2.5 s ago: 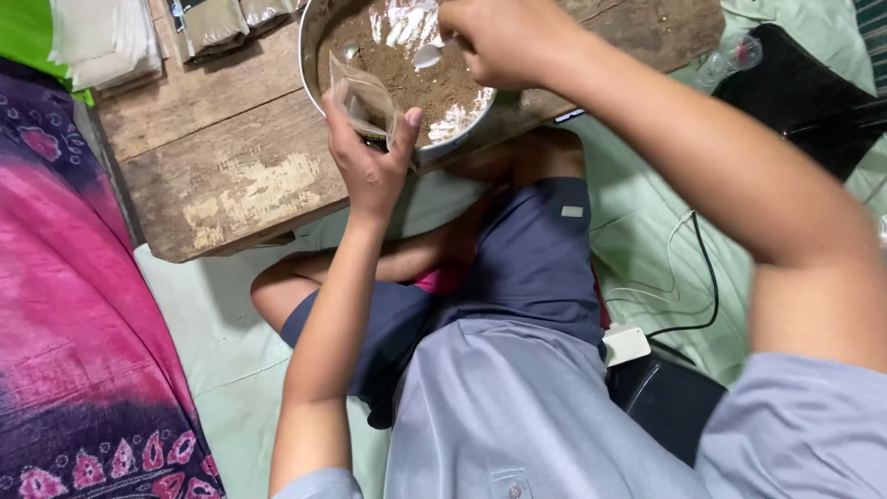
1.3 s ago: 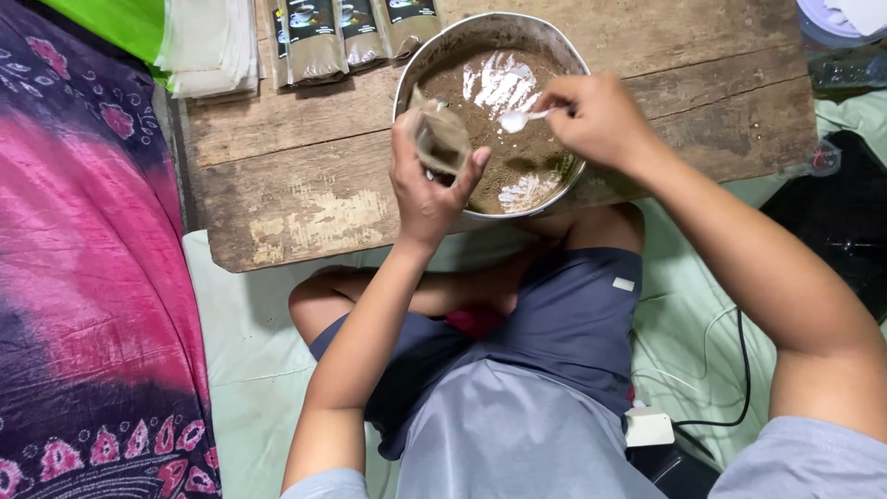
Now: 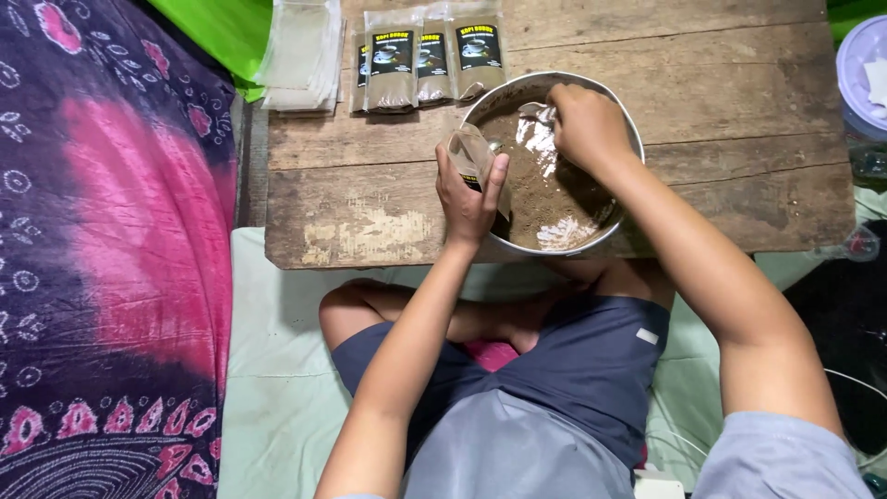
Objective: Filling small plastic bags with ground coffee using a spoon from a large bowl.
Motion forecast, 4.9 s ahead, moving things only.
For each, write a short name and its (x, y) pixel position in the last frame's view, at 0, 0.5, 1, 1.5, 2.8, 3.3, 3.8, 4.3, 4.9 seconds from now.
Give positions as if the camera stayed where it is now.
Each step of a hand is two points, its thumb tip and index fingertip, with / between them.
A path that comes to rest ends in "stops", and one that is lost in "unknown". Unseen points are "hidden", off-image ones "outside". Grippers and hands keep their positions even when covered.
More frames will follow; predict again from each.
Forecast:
clear plastic coffee pouch with black label: (473, 161) (476, 159) (498, 158) (514, 166) stops
small metal spoon: (538, 111) (526, 151) (556, 186) (556, 188) (552, 137) (584, 160) (565, 184) (594, 149) (551, 145)
left hand: (504, 157)/(471, 140) (512, 158)/(476, 137) (532, 167)/(493, 135) (541, 184)/(506, 144) (540, 192)/(509, 152) stops
right hand: (563, 111)/(558, 101) (550, 146)/(543, 142) (584, 189)/(576, 180) (578, 188)/(570, 179) (601, 149)/(572, 140) (622, 161)/(606, 154) (587, 181)/(579, 182) (634, 150)/(609, 144) (603, 157)/(574, 145)

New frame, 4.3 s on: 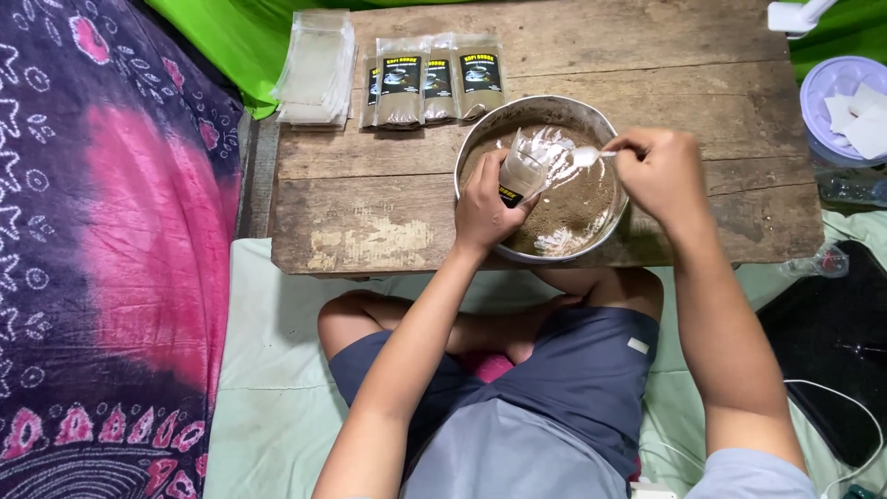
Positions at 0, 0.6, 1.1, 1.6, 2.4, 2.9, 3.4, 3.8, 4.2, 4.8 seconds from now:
clear plastic coffee pouch with black label: (523, 172) (523, 175) (534, 265) (538, 291) (534, 277) (541, 272) (546, 245) (530, 275) (539, 266) (530, 280)
small metal spoon: (592, 155) (555, 147) (556, 182) (556, 185) hidden hidden (555, 190) stops
left hand: (541, 194)/(513, 156) (541, 197)/(513, 158) (568, 266)/(532, 224) (574, 282)/(538, 237) (566, 272)/(533, 233) (562, 263)/(530, 227) (550, 262)/(532, 224) (562, 263)/(531, 226) stops
right hand: (627, 157)/(605, 151) (602, 158)/(577, 147) (581, 196)/(569, 189) (580, 199)/(568, 190) unknown

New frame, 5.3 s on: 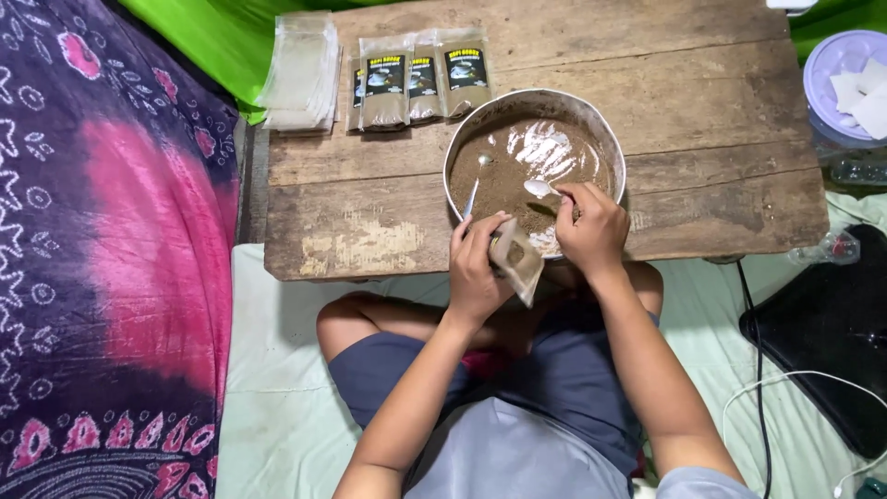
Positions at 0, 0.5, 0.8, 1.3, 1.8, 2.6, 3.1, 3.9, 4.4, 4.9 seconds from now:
clear plastic coffee pouch with black label: (517, 261) (472, 153) (492, 159) (497, 156) (498, 158) (513, 167) (518, 171) (506, 163) (504, 165) (514, 166)
small metal spoon: (542, 189) (537, 195) (531, 193) (536, 185) (537, 186) (598, 135) (533, 155) (541, 191) (535, 191) (592, 137)
left hand: (538, 254)/(505, 219) (514, 165)/(472, 134) (527, 175)/(484, 139) (535, 178)/(484, 130) (534, 179)/(486, 134) (529, 187)/(499, 143) (532, 188)/(503, 148) (527, 182)/(493, 143) stops
right hand: (565, 201)/(555, 194) (563, 202)/(552, 199) (551, 195)/(545, 194) (551, 192)/(542, 187) (552, 190)/(541, 186) (644, 146)/(619, 133) (574, 170)/(550, 162) (565, 192)/(556, 189) (562, 194)/(548, 190) (639, 143)/(609, 125)

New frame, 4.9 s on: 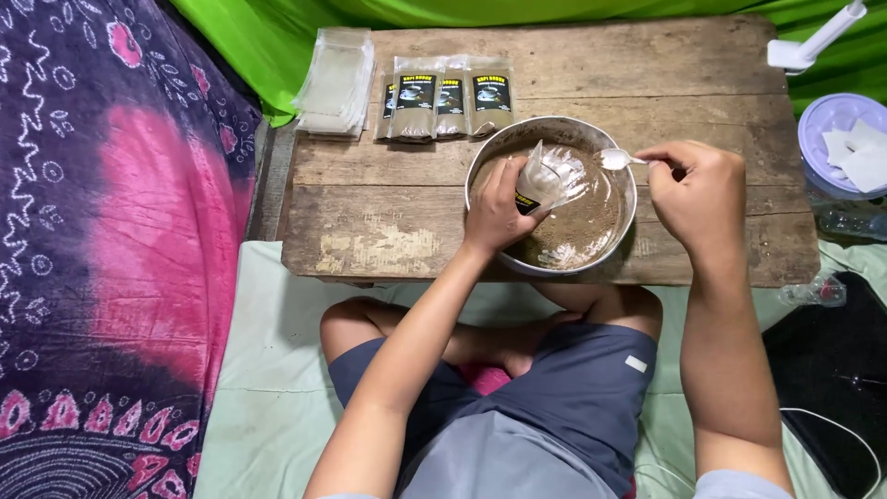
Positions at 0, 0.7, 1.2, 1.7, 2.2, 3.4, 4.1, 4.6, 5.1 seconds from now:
clear plastic coffee pouch with black label: (541, 182) (505, 186) (544, 270) (553, 261) (557, 250) (542, 251) (526, 163) (530, 163) (533, 165)
small metal spoon: (621, 159) (564, 203) (557, 208) (556, 210) (555, 211) (551, 214) (553, 215) (559, 216) (557, 204)
left hand: (554, 200)/(529, 157) (547, 189)/(504, 156) (565, 265)/(536, 227) (565, 269)/(544, 228) (564, 265)/(546, 228) (561, 262)/(531, 227) (562, 185)/(518, 143) (547, 193)/(519, 145) (560, 194)/(524, 145)
right hand: (665, 168)/(638, 149) (594, 214)/(579, 205) (578, 222)/(569, 214) (577, 224)/(569, 215) (574, 225)/(568, 215) (571, 226)/(565, 217) (572, 228)/(565, 220) (579, 213)/(575, 212) (573, 211)/(561, 202)

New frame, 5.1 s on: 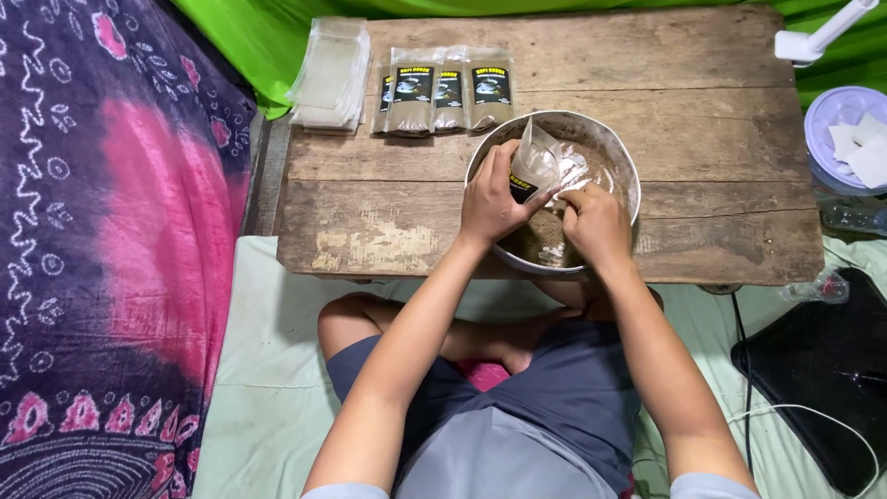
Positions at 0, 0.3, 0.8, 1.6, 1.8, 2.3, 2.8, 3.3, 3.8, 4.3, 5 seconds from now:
clear plastic coffee pouch with black label: (532, 164) (533, 164) (542, 170) (532, 163) (524, 165) (526, 164) (530, 165) (532, 168) (542, 168) (534, 170) (550, 248)
small metal spoon: (557, 202) (556, 204) (597, 176) (599, 154) (568, 194) (555, 193) (557, 191) (560, 191) (603, 136) (572, 146) (556, 207)
left hand: (560, 193)/(523, 143) (556, 193)/(522, 147) (550, 197)/(529, 153) (548, 191)/(520, 152) (545, 186)/(516, 151) (544, 188)/(518, 152) (546, 191)/(521, 154) (549, 194)/(522, 156) (552, 200)/(526, 156) (552, 198)/(523, 154) (562, 262)/(536, 222)
right hand: (573, 210)/(561, 200) (574, 209)/(561, 203) (627, 185)/(611, 181) (627, 174)/(611, 162) (599, 191)/(587, 188) (568, 198)/(557, 192) (569, 194)/(559, 189) (577, 190)/(563, 186) (639, 144)/(618, 134) (613, 160)/(593, 147) (578, 220)/(570, 210)

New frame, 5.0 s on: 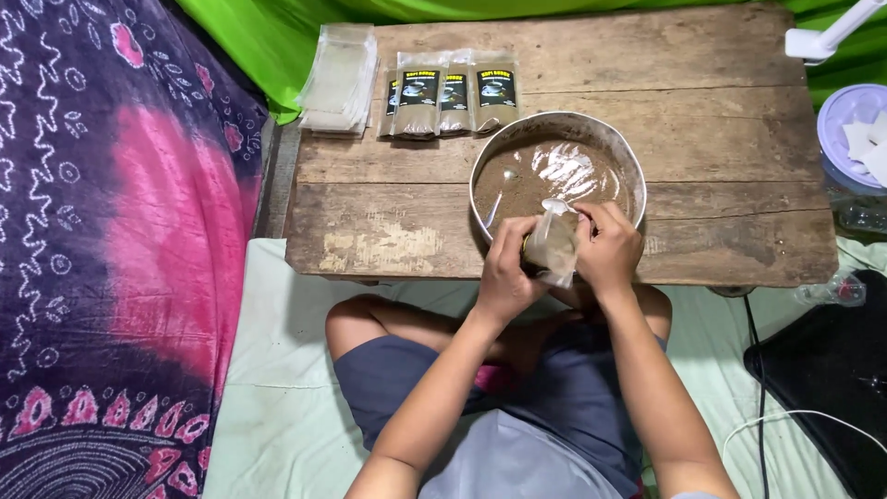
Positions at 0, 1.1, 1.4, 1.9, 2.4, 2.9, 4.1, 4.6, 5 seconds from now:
clear plastic coffee pouch with black label: (552, 247) (533, 269) (509, 241) (512, 220) (505, 216) (504, 213) (528, 173) stops
small metal spoon: (559, 207) (560, 210) (560, 208) (592, 239) (583, 254) (551, 254) (581, 224) (566, 214) (584, 196)
left hand: (563, 260)/(537, 222) (549, 266)/(530, 231) (525, 266)/(540, 226) (488, 229)/(546, 213) (484, 222)/(536, 204) (499, 232)/(532, 204) (558, 199)/(519, 152) (561, 197)/(524, 152) (556, 198)/(523, 145)
right hand: (582, 219)/(573, 209) (582, 219)/(573, 213) (584, 218)/(573, 210) (621, 251)/(612, 242) (594, 266)/(586, 259) (569, 267)/(561, 261) (606, 223)/(604, 225) (587, 211)/(585, 212) (612, 194)/(603, 197)

